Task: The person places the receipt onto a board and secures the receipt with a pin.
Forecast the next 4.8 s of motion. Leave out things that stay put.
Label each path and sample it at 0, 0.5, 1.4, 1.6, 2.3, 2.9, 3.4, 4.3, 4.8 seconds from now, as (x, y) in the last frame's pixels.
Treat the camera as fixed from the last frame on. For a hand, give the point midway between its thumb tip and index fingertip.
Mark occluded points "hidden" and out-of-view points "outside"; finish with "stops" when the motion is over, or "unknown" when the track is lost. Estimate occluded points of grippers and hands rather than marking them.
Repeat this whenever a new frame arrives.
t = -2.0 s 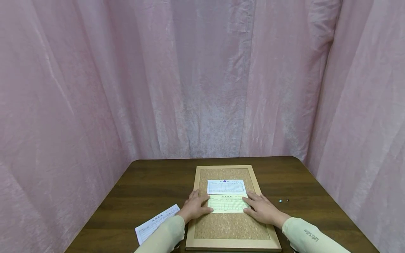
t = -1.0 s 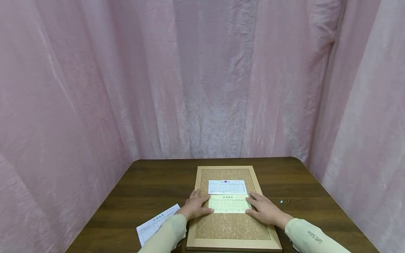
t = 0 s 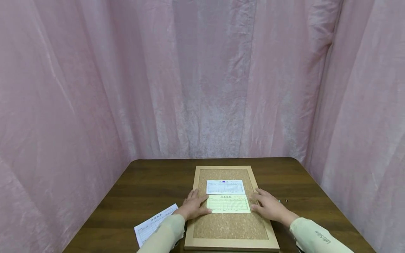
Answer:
right hand: (249, 199) (258, 188) (281, 183) (282, 184) (282, 191) (282, 194) (284, 196) stops

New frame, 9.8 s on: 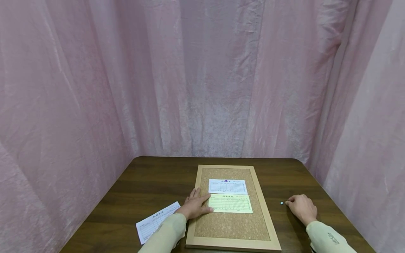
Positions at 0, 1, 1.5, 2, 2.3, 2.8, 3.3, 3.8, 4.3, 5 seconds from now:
small dark push pin: (286, 202) (286, 202) (286, 202) (286, 201) (285, 201) (285, 200) (283, 198) (280, 189) (271, 182) (258, 181)
right hand: (284, 201) (284, 199) (284, 199) (283, 198) (283, 198) (283, 198) (282, 197) (279, 189) (269, 181) (256, 181)

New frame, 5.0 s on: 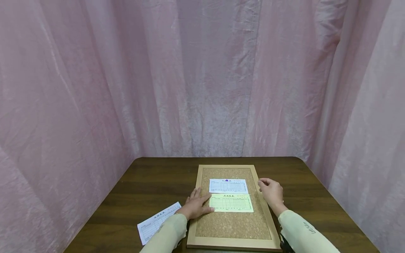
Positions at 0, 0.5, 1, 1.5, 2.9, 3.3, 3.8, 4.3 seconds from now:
small dark push pin: (259, 180) (255, 182) (254, 183) (250, 183) (234, 188) (231, 189) (229, 191) (229, 193)
right hand: (257, 180) (252, 181) (251, 183) (248, 183) (231, 189) (229, 190) (227, 191) (227, 193)

